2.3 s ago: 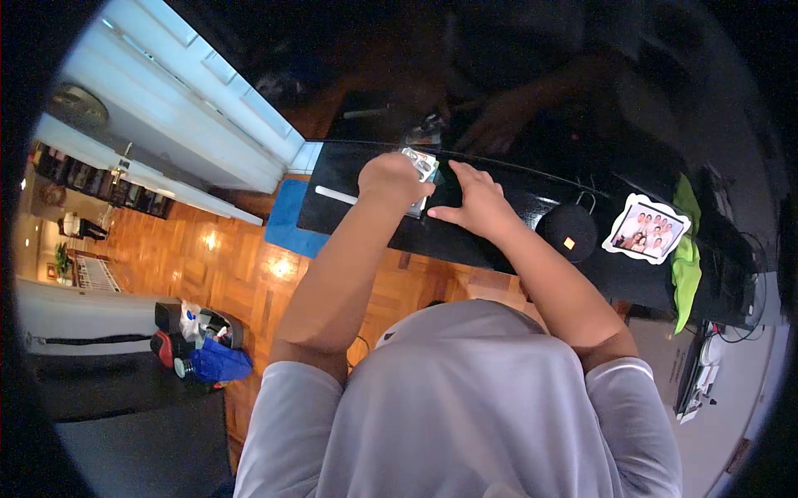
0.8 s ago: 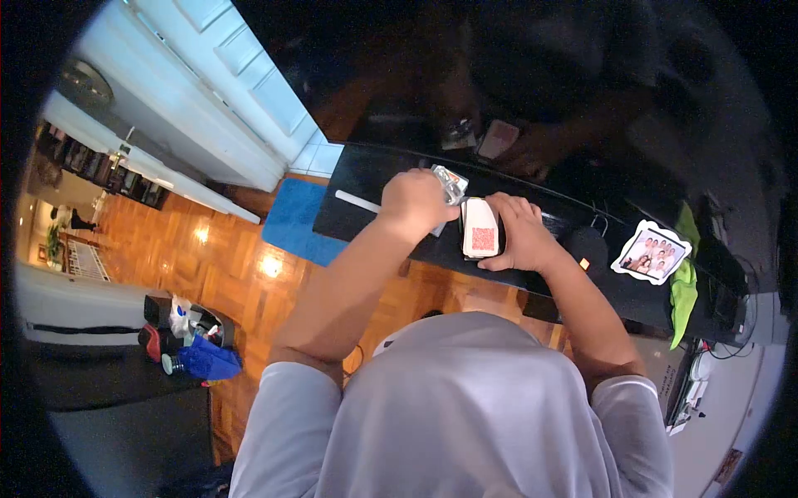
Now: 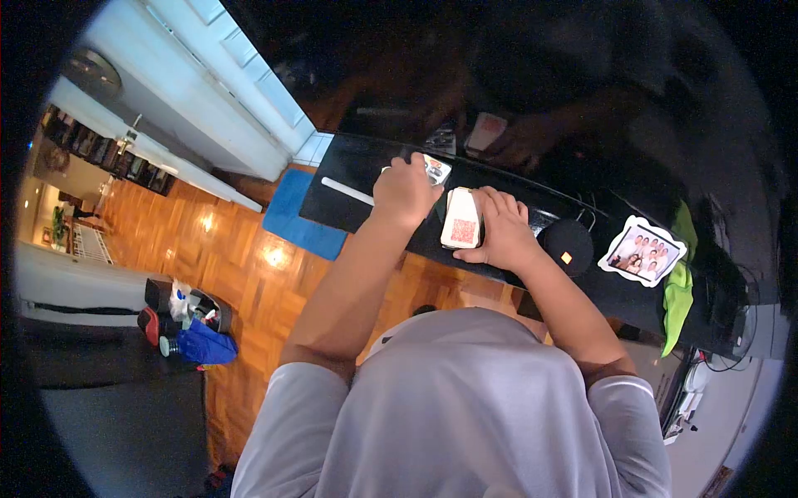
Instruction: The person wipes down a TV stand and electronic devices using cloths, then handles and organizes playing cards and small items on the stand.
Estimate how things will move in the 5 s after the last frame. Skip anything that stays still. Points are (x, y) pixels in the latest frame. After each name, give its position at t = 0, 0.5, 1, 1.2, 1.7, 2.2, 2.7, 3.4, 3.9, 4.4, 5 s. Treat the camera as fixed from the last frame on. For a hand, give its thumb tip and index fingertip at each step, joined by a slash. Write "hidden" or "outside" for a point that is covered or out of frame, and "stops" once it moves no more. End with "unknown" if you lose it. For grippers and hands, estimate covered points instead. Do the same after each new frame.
stack of white cards with red QR code: (463, 218) (459, 217) (460, 217) (459, 215) (470, 203) (513, 221) (503, 211) (334, 253) (274, 326) (287, 323) (241, 280)
left hand: (440, 191)/(412, 164) (443, 217)/(423, 198) (452, 235)/(441, 214) (457, 232)/(441, 205) (466, 226)/(453, 189) (484, 239)/(494, 217) (488, 222)/(487, 200) (318, 271)/(321, 253) (270, 335)/(267, 333) (285, 327)/(282, 330) (232, 284)/(232, 279)
right hand: (465, 257)/(475, 190) (461, 258)/(474, 185) (472, 236)/(487, 218) (469, 239)/(478, 222) (472, 230)/(466, 221) (511, 233)/(506, 193) (522, 227)/(512, 202) (354, 270)/(336, 246) (337, 259)/(340, 255) (359, 264)/(365, 259) (320, 281)/(322, 276)

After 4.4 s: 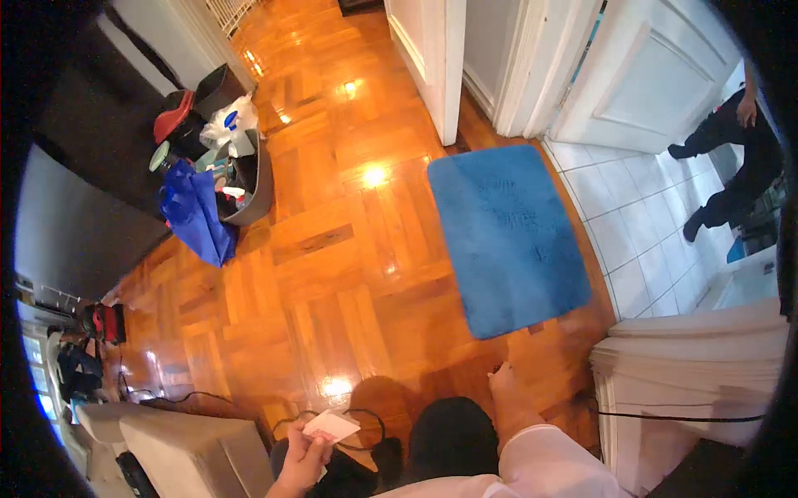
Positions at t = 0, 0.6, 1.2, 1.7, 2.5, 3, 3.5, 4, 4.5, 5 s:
right hand: (491, 369)/(502, 369) outside unknown

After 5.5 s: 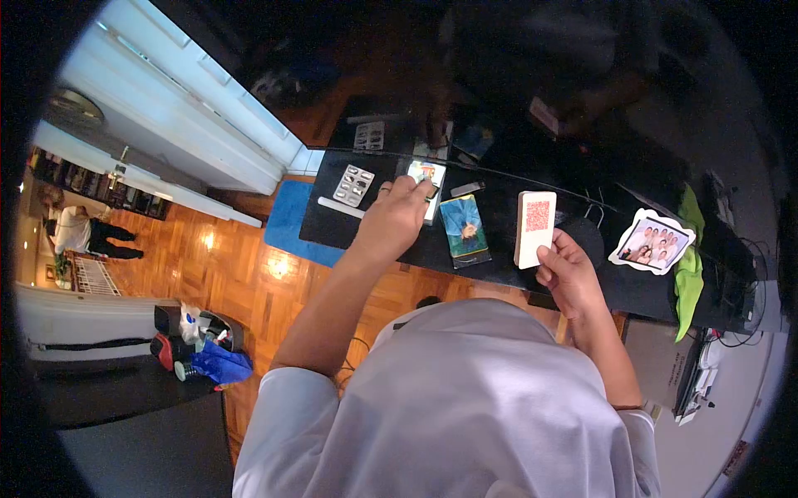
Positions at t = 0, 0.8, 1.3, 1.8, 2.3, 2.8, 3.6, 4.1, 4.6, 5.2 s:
stack of white cards with red QR code: (535, 229) (524, 233) (433, 201) (405, 182) (401, 182) (405, 185) (406, 185) (414, 187) (412, 186) (404, 179)
black SD memory cards: (430, 190) (427, 190) (402, 202) (403, 211) (405, 214) (404, 216) (406, 217) hidden hidden hidden
left hand: (426, 208)/(428, 186) (417, 205)/(427, 181) (397, 211)/(401, 188) (396, 220)/(408, 185) (398, 221)/(407, 189) (399, 224)/(405, 191) (402, 221)/(401, 193) (407, 223)/(408, 184) (405, 227)/(418, 203) (393, 220)/(414, 206)
right hand: (538, 246)/(534, 233) (529, 252)/(526, 239) (445, 218)/(446, 213) (417, 197)/(441, 185) (422, 203)/(437, 195) (428, 208)/(441, 194) (434, 202)/(442, 203) (448, 179)/(451, 173) (458, 176)/(472, 170) (444, 165)/(448, 170)

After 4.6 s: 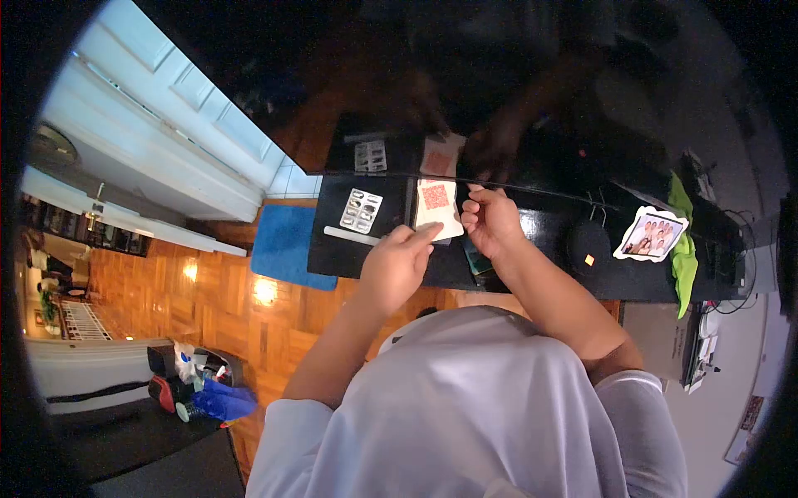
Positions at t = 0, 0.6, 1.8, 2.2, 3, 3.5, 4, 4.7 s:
black SD memory cards: hidden hidden hidden hidden hidden (401, 237) (425, 221) (529, 253)
left hand: (426, 250)/(437, 225) (413, 244)/(433, 228) (422, 241)/(427, 209) (420, 245)/(409, 208) (437, 261)/(411, 222) (405, 244)/(394, 217) (426, 230)/(423, 209) (526, 260)/(523, 252)
right hand: (471, 192)/(481, 184) (457, 183)/(461, 187) (452, 193)/(442, 185) (459, 201)/(455, 186) (445, 232)/(444, 201) (464, 231)/(466, 192) (434, 227)/(427, 215) (537, 263)/(537, 251)

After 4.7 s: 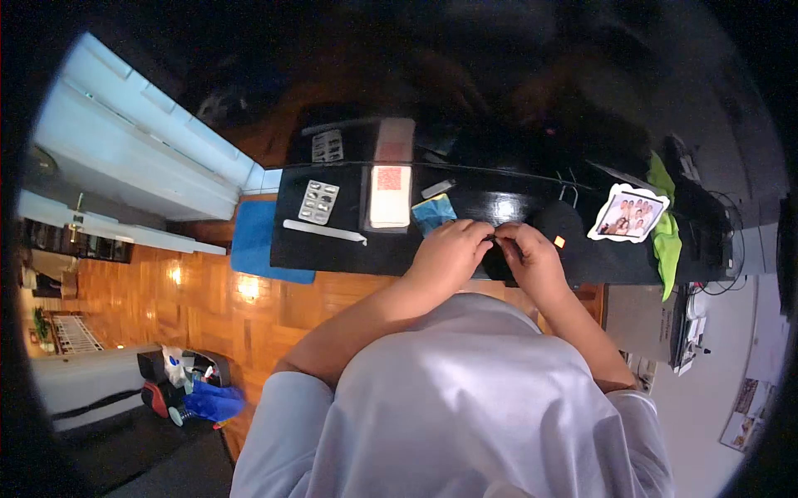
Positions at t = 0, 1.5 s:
black SD memory cards: (491, 237) (386, 209)
left hand: (488, 244)/(485, 236) (376, 203)/(377, 194)
right hand: (500, 247)/(500, 235) (416, 218)/(416, 203)

